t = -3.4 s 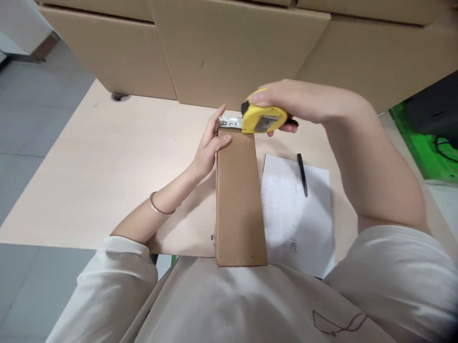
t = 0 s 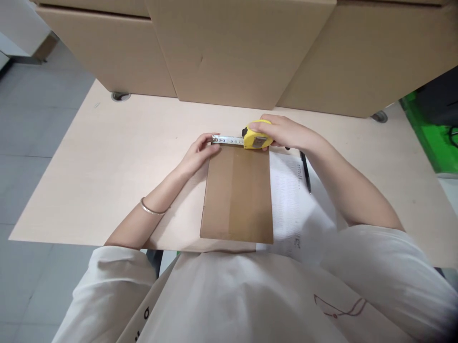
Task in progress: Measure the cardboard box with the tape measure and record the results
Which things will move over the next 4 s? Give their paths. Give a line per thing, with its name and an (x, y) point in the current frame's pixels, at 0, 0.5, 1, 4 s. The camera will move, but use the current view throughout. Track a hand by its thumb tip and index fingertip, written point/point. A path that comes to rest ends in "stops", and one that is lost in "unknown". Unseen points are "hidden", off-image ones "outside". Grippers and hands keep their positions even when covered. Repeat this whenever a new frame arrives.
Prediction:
small brown cardboard box: (238, 191) (237, 189) (237, 189) (238, 180)
yellow tape measure: (258, 136) (278, 134) (288, 141) (198, 141)
left hand: (221, 144)/(220, 137) (218, 136)/(221, 138) (218, 138)/(221, 136) (204, 166)/(201, 147)
right hand: (241, 130)/(259, 131) (262, 125)/(277, 135) (274, 130)/(288, 141) (169, 131)/(192, 138)

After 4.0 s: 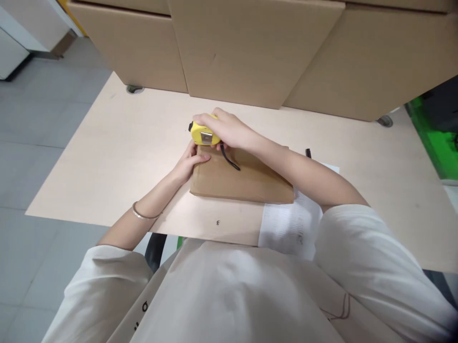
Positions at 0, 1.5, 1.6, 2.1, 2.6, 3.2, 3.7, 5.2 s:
yellow tape measure: (205, 132) (308, 149) (307, 149) (307, 147) (251, 141) (238, 152) (248, 156) (248, 156)
black pen: (308, 153) (308, 153) (308, 153) (308, 153) (308, 153) (308, 153) (308, 153) (358, 167)
left hand: (210, 157)/(207, 140) (203, 135)/(205, 141) (203, 135)/(205, 141) (202, 136)/(206, 141) (200, 138)/(207, 140) (207, 166)/(209, 138) stops
right hand: (180, 120)/(201, 129) (295, 137)/(305, 147) (295, 136)/(303, 147) (297, 133)/(303, 146) (240, 141)/(246, 140) (230, 165)/(226, 143) (296, 150)/(308, 161) (298, 175)/(319, 183)

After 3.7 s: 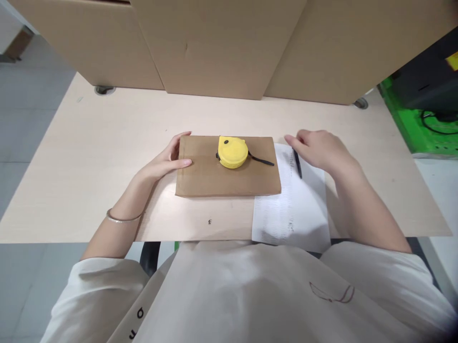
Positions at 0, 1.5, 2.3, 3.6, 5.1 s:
black pen: (297, 162) (335, 156) (333, 158) stops
right hand: (280, 140)/(293, 150) (284, 165)/(305, 170) (284, 166)/(304, 170) (286, 168)/(304, 172) (284, 170)/(303, 174)

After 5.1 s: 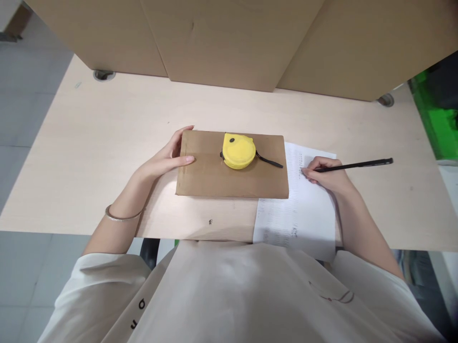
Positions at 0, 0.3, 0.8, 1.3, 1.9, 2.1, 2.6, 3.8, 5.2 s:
small brown cardboard box: (233, 167) (233, 167) (233, 167) (232, 166) (233, 167) (232, 167) (232, 167) (235, 156) (239, 157)
yellow tape measure: (238, 151) (238, 151) (238, 151) (238, 151) (238, 151) (238, 151) (238, 151) (334, 117) (277, 68)
black pen: (354, 166) (354, 166) (355, 166) (354, 166) (356, 163) (316, 149) (303, 155) (313, 167) (313, 167)
left hand: (196, 162)/(197, 127) (196, 162)/(196, 127) (195, 161)/(195, 127) (195, 162)/(195, 127) (195, 162)/(195, 127) (195, 161)/(195, 128) (195, 161)/(196, 128) (157, 139)/(162, 103) (230, 102)/(228, 63)
right hand: (292, 171)/(312, 175) (294, 171)/(312, 175) (299, 171)/(313, 174) (298, 172)/(314, 175) (297, 169)/(315, 174) (305, 163)/(318, 178) (301, 162)/(310, 172) (325, 107)/(304, 107) (254, 57)/(262, 71)

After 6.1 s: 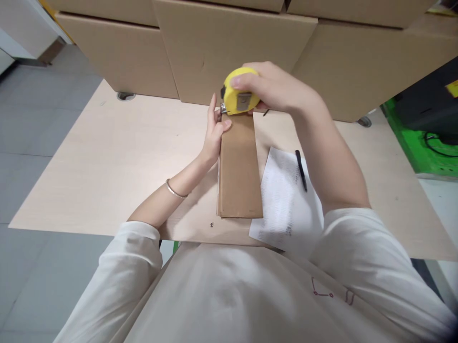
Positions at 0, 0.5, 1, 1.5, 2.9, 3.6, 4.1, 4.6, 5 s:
small brown cardboard box: (240, 166) (207, 164) (236, 177) (234, 183) (233, 180) (234, 181) (235, 178) (229, 158) (233, 169)
yellow tape measure: (240, 91) (253, 74) (245, 111) (211, 127) (277, 136) (222, 127) (247, 117) (291, 132) (295, 162)
left hand: (229, 117)/(224, 90) (193, 117)/(200, 106) (220, 146)/(220, 132) (224, 147)/(217, 130) (217, 131)/(217, 134) (210, 129)/(215, 132) (201, 225)/(200, 176) (173, 136)/(182, 131) (204, 148)/(200, 135)
right hand: (223, 80)/(238, 91) (245, 48)/(238, 70) (234, 92)/(240, 109) (191, 122)/(215, 124) (268, 128)/(282, 131) (205, 123)/(221, 123) (237, 105)/(243, 116) (284, 116)/(280, 126) (289, 153)/(285, 160)

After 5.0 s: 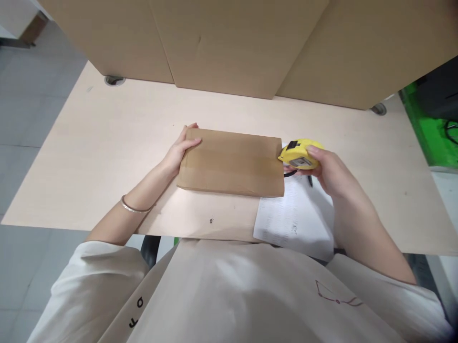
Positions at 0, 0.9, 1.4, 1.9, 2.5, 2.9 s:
yellow tape measure: (301, 155) (217, 126) (236, 128) (303, 136) (302, 137) (253, 147)
left hand: (201, 139)/(198, 125) (201, 151)/(199, 130) (195, 132)/(196, 132) stops
right hand: (295, 146)/(289, 153) (190, 116)/(214, 128) (220, 124)/(238, 128) (299, 134)/(298, 139) (293, 133)/(300, 139) (244, 160)/(245, 139)

